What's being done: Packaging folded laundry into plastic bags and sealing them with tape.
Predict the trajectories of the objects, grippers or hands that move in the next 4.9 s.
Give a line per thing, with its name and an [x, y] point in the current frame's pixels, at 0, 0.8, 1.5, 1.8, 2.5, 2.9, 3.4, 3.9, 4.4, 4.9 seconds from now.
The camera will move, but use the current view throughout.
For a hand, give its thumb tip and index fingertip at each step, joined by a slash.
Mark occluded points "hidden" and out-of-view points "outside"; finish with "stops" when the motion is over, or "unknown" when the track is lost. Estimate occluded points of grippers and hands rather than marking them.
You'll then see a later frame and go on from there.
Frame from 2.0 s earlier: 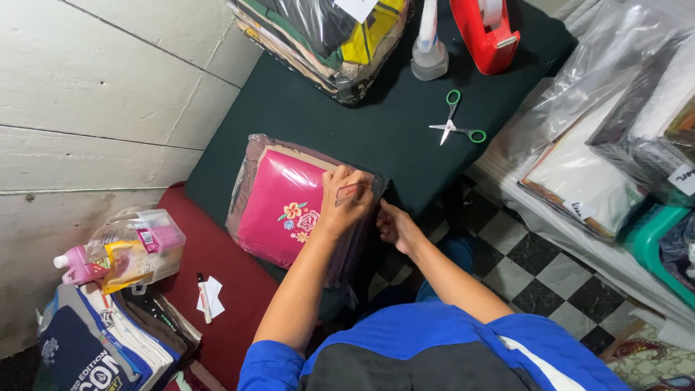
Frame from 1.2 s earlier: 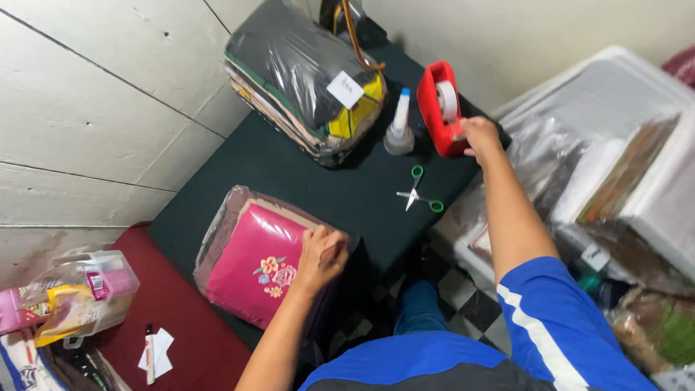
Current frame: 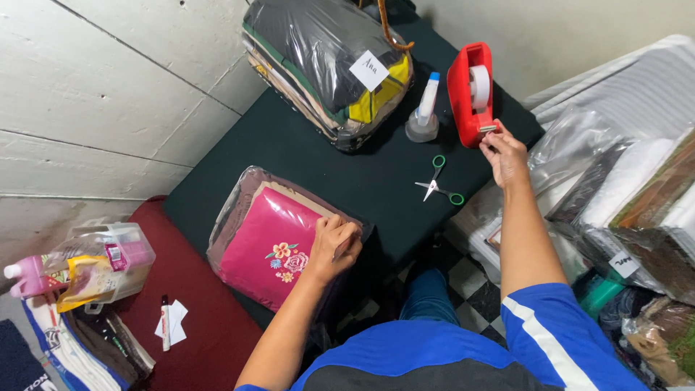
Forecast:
plastic-bagged laundry stack with pink floral top: [282, 242] [291, 247] stops
right hand: [490, 136]/[489, 140] [434, 223]/[432, 216] [376, 250]/[380, 248] [376, 251]/[378, 250] [370, 245]/[369, 250] [367, 245]/[366, 255] [376, 241]/[372, 257] [371, 241]/[368, 257] [366, 247]/[363, 261] [364, 253]/[361, 268]

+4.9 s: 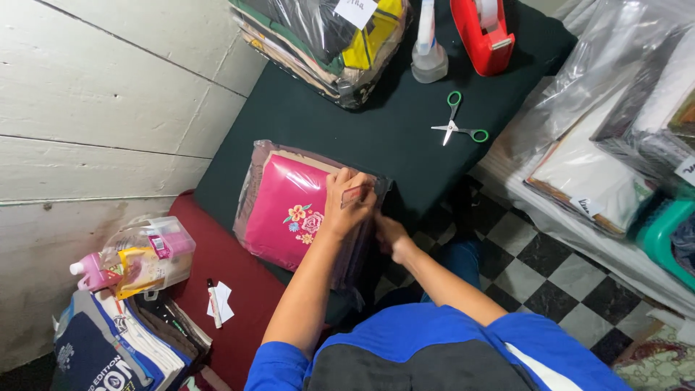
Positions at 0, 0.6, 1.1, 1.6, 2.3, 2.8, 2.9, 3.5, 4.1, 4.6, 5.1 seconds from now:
plastic-bagged laundry stack with pink floral top: [305, 212] [306, 212] [293, 214] [273, 230] [279, 211] [282, 219] [282, 219] [288, 211] [298, 225] [298, 214] [283, 214]
clear plastic ruler: [354, 195] [344, 187] [323, 229] [340, 185] [331, 256] [322, 275] [321, 275] [324, 277] [314, 164] [352, 153] [340, 165]
left hand: [371, 194]/[371, 185] [364, 189]/[360, 180] [349, 241]/[352, 235] [338, 283]/[303, 276] [340, 274]/[342, 276] [352, 281]/[354, 278] [355, 280]/[356, 277] [371, 252]/[369, 249] [353, 292]/[347, 290] [323, 274]/[322, 264] [352, 282]/[330, 286]
right hand: [377, 209]/[377, 225] [390, 227]/[396, 239] [365, 252]/[360, 227] [346, 220]/[343, 214] [333, 267]/[328, 263] [322, 282]/[320, 283] [322, 282]/[317, 283] [326, 285]/[321, 287] [282, 163]/[295, 168] [321, 148]/[337, 155] [316, 144]/[324, 153]

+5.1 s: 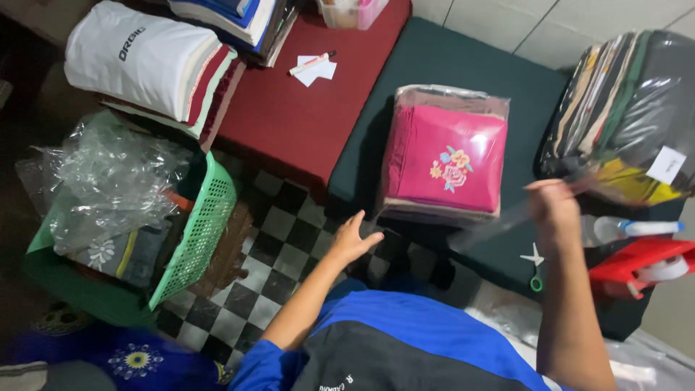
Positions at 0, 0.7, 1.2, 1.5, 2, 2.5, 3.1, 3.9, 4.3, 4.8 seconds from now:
plastic-bagged laundry stack with pink floral top: [445, 155] [440, 165] [438, 162] [441, 162] [432, 159] [412, 177] [411, 174] [411, 174] [409, 176] [431, 171]
clear plastic ruler: [523, 212] [405, 221] [388, 216] [388, 215] [396, 211] [343, 219] [340, 219] [337, 215] [338, 217] [357, 212]
left hand: [379, 233]/[360, 207] [372, 236]/[365, 239] [382, 241]/[381, 242] [391, 238]/[388, 240] [385, 231]/[380, 237] [379, 238]/[370, 245] [379, 240]/[366, 244] [378, 237]/[367, 242] [377, 240]/[369, 240] [383, 241]/[379, 240]
right hand: [546, 188]/[532, 194] [396, 222]/[392, 214] [388, 219]/[378, 210] [386, 219]/[381, 211] [407, 227]/[408, 202] [635, 310]/[630, 308] [604, 296]/[597, 293] [597, 308]/[592, 309] [587, 299]/[582, 301] [447, 265]/[460, 265]

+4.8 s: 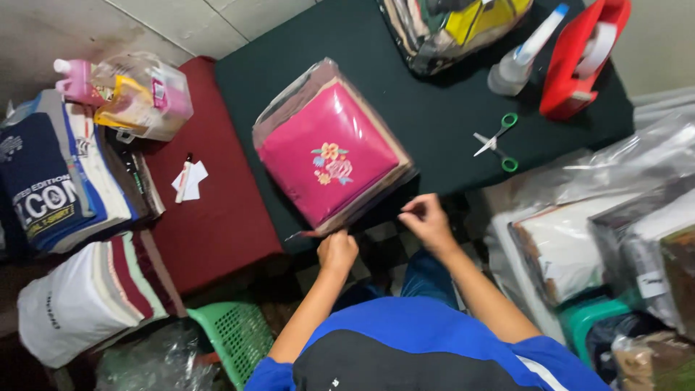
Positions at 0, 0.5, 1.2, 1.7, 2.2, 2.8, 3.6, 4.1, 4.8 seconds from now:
plastic-bagged laundry stack with pink floral top: [331, 150] [344, 148] [346, 154] stops
clear plastic ruler: [307, 235] [315, 227] stops
left hand: [346, 236]/[346, 237] [355, 236]/[351, 241] [340, 248]/[327, 254] [333, 240]/[327, 236] [342, 240]/[316, 215] [340, 239]/[316, 213] [340, 239]/[315, 214] [342, 239]/[316, 214] [340, 238]/[324, 213]
right hand: [404, 214]/[414, 204] [356, 234]/[366, 222] [359, 232]/[366, 223] [359, 232]/[366, 223] [360, 233]/[366, 224] [380, 239]/[381, 236] [358, 247]/[358, 237] [357, 239]/[358, 233] [359, 238]/[362, 233]

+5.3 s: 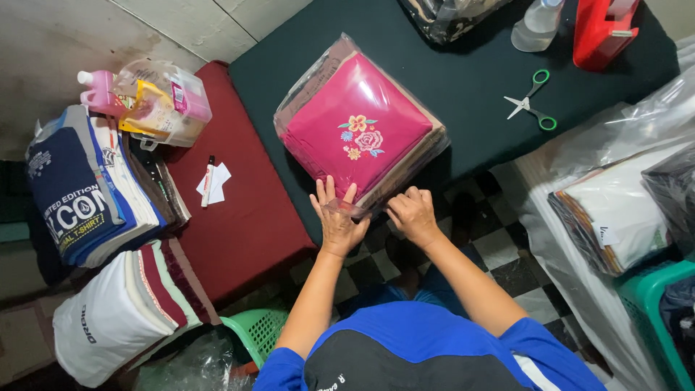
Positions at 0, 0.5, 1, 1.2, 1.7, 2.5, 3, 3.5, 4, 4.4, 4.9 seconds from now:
plastic-bagged laundry stack with pink floral top: [361, 127] [361, 127] [358, 127] [358, 128] [355, 127] [356, 129] [348, 137] [345, 134] [349, 132] [349, 130] [344, 120]
clear plastic ruler: [344, 207] [342, 209] [340, 214] [339, 214] [338, 214] [336, 211] [329, 216] [325, 221] [329, 218] [331, 214] [333, 205]
left hand: [371, 215]/[354, 184] [367, 216]/[352, 198] [357, 211]/[353, 207] [357, 211]/[354, 209] [355, 210]/[351, 209] [356, 208]/[350, 209] [350, 220]/[348, 211] [350, 218]/[343, 205] [353, 216]/[346, 204] [353, 214]/[347, 202] [352, 208]/[346, 207]
right hand: [387, 211]/[391, 207] [388, 210]/[392, 207] [387, 208]/[391, 205] [387, 207]/[392, 205] [402, 192]/[416, 197] [408, 190]/[422, 193] [609, 48]/[624, 41] [605, 42]/[602, 44] [609, 48]/[611, 37] [603, 56]/[605, 59] [532, 124]/[530, 120]

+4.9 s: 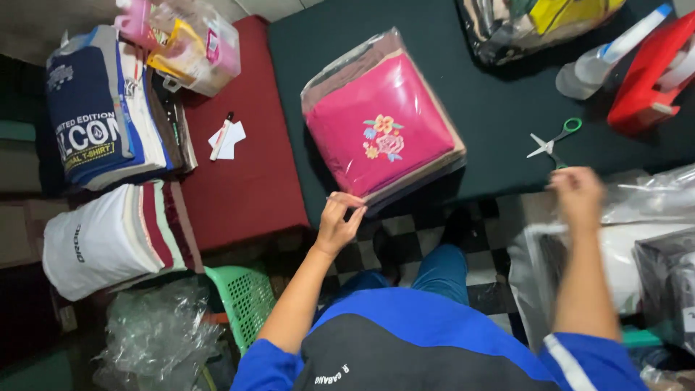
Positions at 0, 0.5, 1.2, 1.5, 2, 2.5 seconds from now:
right hand: [557, 178]/[557, 173] [410, 223]/[409, 219] [393, 217]/[387, 203] [386, 218]/[381, 213] [381, 217]/[379, 212] [377, 215]/[376, 210]

